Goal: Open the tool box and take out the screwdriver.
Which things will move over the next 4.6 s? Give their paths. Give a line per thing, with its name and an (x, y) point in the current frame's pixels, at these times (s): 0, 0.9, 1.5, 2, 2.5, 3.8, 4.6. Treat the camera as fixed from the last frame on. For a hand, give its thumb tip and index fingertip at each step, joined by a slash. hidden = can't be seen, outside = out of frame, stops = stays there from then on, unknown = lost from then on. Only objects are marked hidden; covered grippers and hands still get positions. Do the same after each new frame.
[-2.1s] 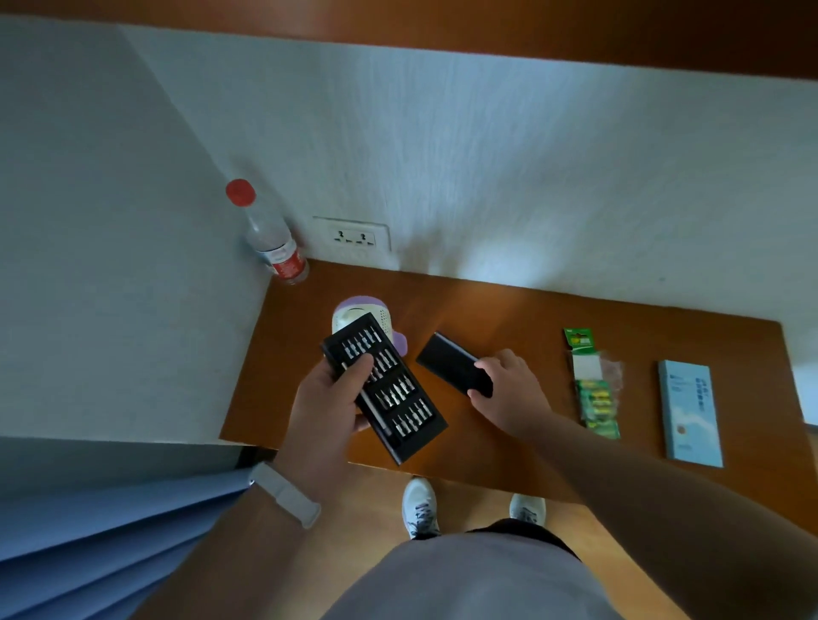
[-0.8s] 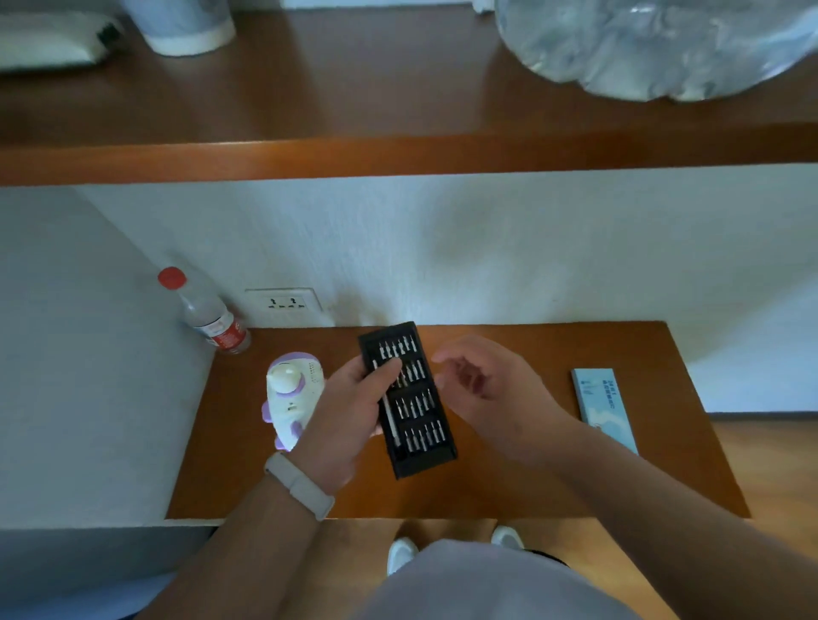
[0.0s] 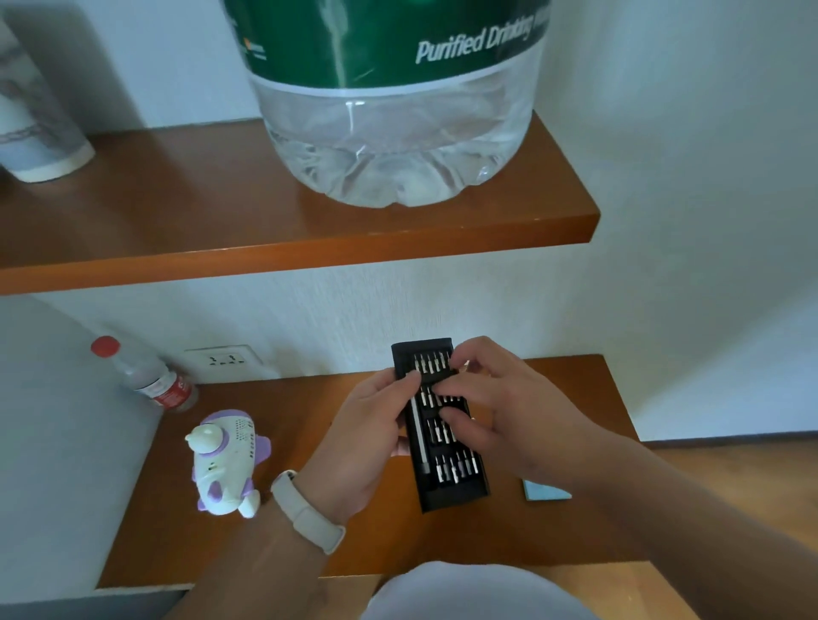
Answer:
black screwdriver bit tray: (440, 424) (453, 451) (450, 448) (455, 442) (456, 446) (442, 443) (426, 420)
silver screwdriver: (419, 435) (433, 461) (429, 458) (435, 450) (435, 453) (419, 453) (406, 431)
left hand: (417, 370)/(444, 372) (434, 397)/(458, 407) (430, 391)/(454, 404) (431, 391)/(454, 403) (434, 393)/(454, 408) (417, 389)/(445, 403) (398, 375)/(420, 376)
right hand: (446, 411)/(434, 398) (455, 430)/(456, 430) (452, 422)/(456, 423) (458, 421)/(465, 424) (455, 419)/(460, 420) (435, 402)/(437, 414) (426, 393)/(406, 406)

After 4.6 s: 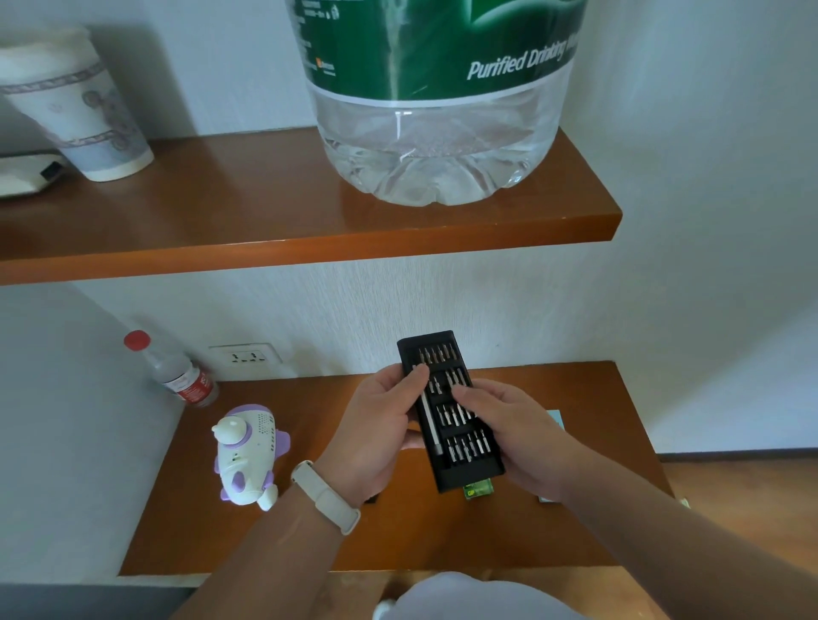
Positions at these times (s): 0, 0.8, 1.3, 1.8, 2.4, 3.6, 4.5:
black screwdriver bit tray: (450, 410) (444, 413) (448, 403) (457, 394) (451, 407) (411, 462) (411, 452)
silver screwdriver: (431, 421) (423, 431) (428, 427) (437, 416) (429, 422) (327, 489) (326, 472)
left hand: (424, 367)/(443, 369) (422, 386)/(409, 372) (429, 389)/(422, 384) (442, 394)/(429, 355) (440, 395)/(421, 381) (318, 468)/(327, 460) (323, 452)/(330, 443)
right hand: (451, 384)/(430, 397) (438, 395)/(427, 403) (443, 389)/(436, 394) (454, 381)/(449, 388) (448, 392)/(440, 397) (406, 451)/(409, 469) (431, 463)/(421, 454)

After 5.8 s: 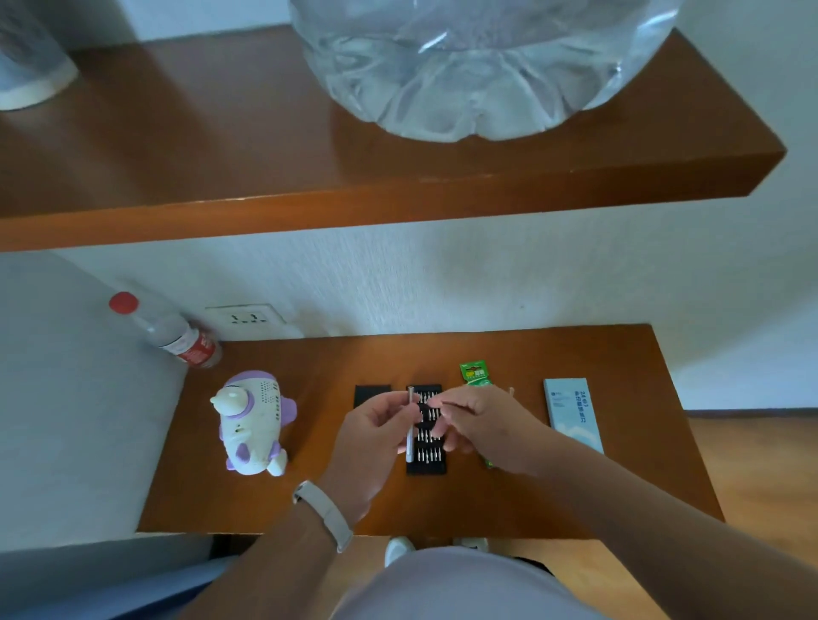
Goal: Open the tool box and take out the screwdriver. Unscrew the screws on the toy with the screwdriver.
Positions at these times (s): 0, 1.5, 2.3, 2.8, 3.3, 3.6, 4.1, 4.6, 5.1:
silver screwdriver: (410, 424) (443, 415) (309, 383) (244, 394) (262, 399) (261, 402) (275, 399) (284, 400) (303, 454)
white and purple toy: (252, 421) (252, 421) (252, 421) (252, 421) (255, 420) (250, 419) (232, 415) (206, 400) (201, 435)
small metal screwdriver bit: (423, 404) (457, 399) (294, 366) (233, 368) (252, 379) (251, 381) (264, 366) (247, 383) (234, 448)
tiny metal screw: hidden hidden hidden (216, 429) (249, 428) (245, 427) (225, 424) (207, 415) (207, 459)
left hand: (414, 401)/(427, 394) (447, 410)/(456, 402) (319, 379)/(316, 387) (186, 399)/(189, 398) (234, 411)/(261, 413) (238, 421)/(259, 403) (215, 419)/(225, 388) (196, 402)/(183, 370) (194, 445)/(156, 408)
right hand: (441, 405)/(422, 405) (454, 399)/(445, 388) (317, 404)/(317, 424) (249, 409)/(236, 427) (268, 415)/(249, 429) (264, 416)/(249, 430) (279, 408)/(261, 426) (299, 405)/(279, 423) (299, 469)/(296, 476)

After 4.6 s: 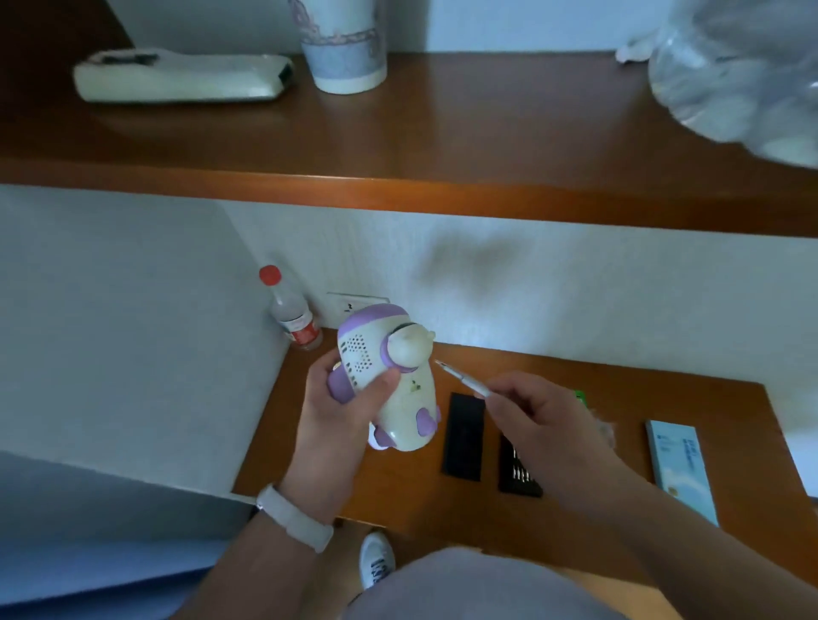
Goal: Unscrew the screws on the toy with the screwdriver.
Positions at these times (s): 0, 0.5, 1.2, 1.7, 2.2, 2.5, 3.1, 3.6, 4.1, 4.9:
silver screwdriver: (477, 386) (545, 436) (583, 428) (600, 416) (606, 418) (624, 420) (615, 414) (629, 409) (627, 397) (612, 396)
white and purple toy: (387, 375) (420, 404) (460, 404) (470, 395) (479, 402) (494, 402) (497, 402) (503, 392) (505, 383) (487, 383)
small metal screwdriver bit: (441, 364) (478, 418) (528, 422) (543, 416) (551, 422) (566, 422) (558, 414) (569, 411) (574, 401) (556, 399)
tiny metal screw: (417, 386) (474, 422) (535, 432) (564, 433) (572, 440) (592, 440) (598, 439) (602, 430) (601, 416) (584, 415)
left hand: (397, 373)/(357, 343) (439, 409)/(364, 372) (489, 410)/(395, 352) (509, 406)/(403, 334) (517, 409)/(414, 342) (532, 407)/(434, 337) (533, 406)/(437, 341) (541, 401)/(435, 332) (543, 388)/(441, 325) (523, 387)/(419, 322)
right hand: (487, 393)/(475, 406) (547, 449)/(530, 456) (586, 434)/(595, 459) (591, 420)/(612, 437) (590, 410)/(624, 436) (608, 418)/(646, 439) (600, 419)/(625, 436) (610, 406)/(618, 423) (606, 397)/(619, 400) (596, 388)/(625, 413)

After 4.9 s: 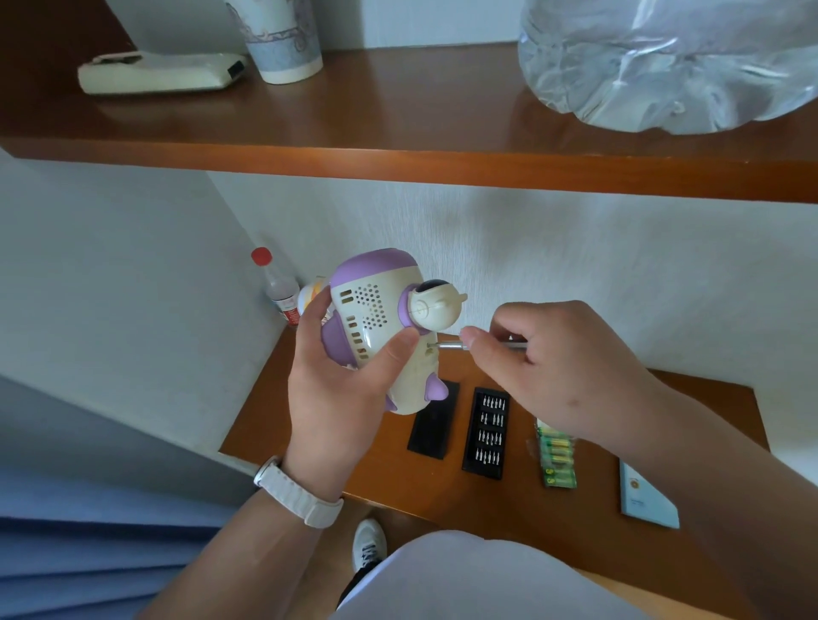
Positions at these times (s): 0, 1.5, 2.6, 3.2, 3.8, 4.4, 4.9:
silver screwdriver: (488, 345) (463, 371) (450, 349) (426, 382) (450, 415) (450, 414) (429, 417)
white and purple toy: (382, 330) (365, 351) (370, 326) (320, 342) (313, 352) (315, 356) (338, 344)
small metal screwdriver bit: (438, 345) (419, 369) (415, 343) (419, 369) (453, 402) (453, 403) (441, 395)
tiny metal screw: (431, 346) (413, 367) (412, 344) (354, 353) (341, 367) (342, 372) (367, 359)
left hand: (407, 332)/(337, 279) (387, 351)/(323, 301) (387, 325)/(345, 289) (325, 333)/(299, 309) (319, 350)/(303, 322) (318, 355)/(306, 326) (348, 344)/(324, 313)
right hand: (467, 334)/(505, 364) (446, 363)/(480, 385) (444, 344)/(458, 363) (433, 387)/(429, 403) (447, 423)/(453, 433) (455, 422)/(459, 435) (442, 382)/(441, 386)

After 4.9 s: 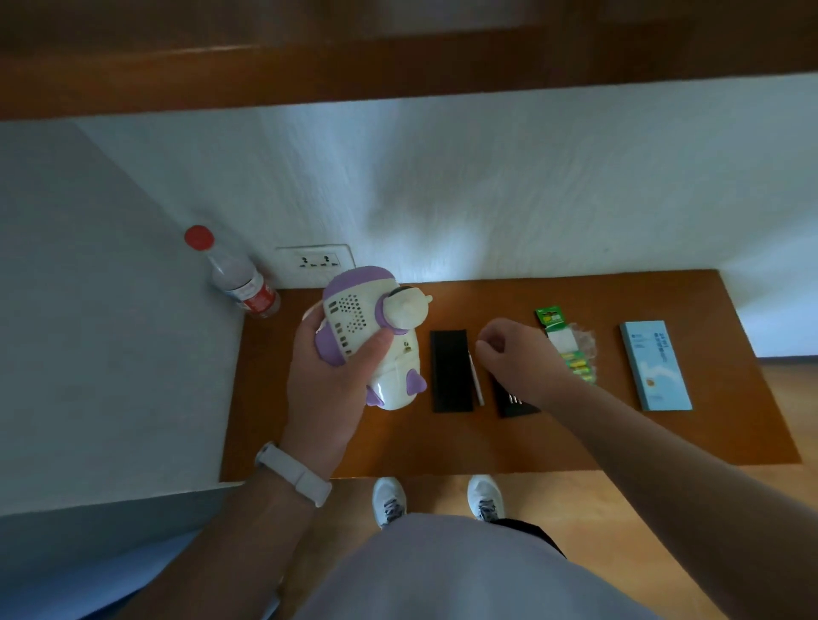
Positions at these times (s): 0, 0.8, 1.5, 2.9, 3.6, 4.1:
white and purple toy: (372, 336) (399, 312) (385, 301) (347, 359) (337, 364) (423, 309)
tiny metal screw: (408, 344) (441, 319) (429, 305) hidden (450, 372) hidden
left hand: (387, 334)/(339, 301) (416, 313)/(362, 281) (407, 303)/(341, 266) (356, 350)/(311, 332) (349, 355)/(303, 336) (440, 321)/(383, 266)
right hand: (476, 342)/(476, 346) (443, 320)/(442, 323) (428, 310)/(434, 315) (452, 368)/(458, 371) (476, 347)/(477, 351) (467, 340)/(461, 317)

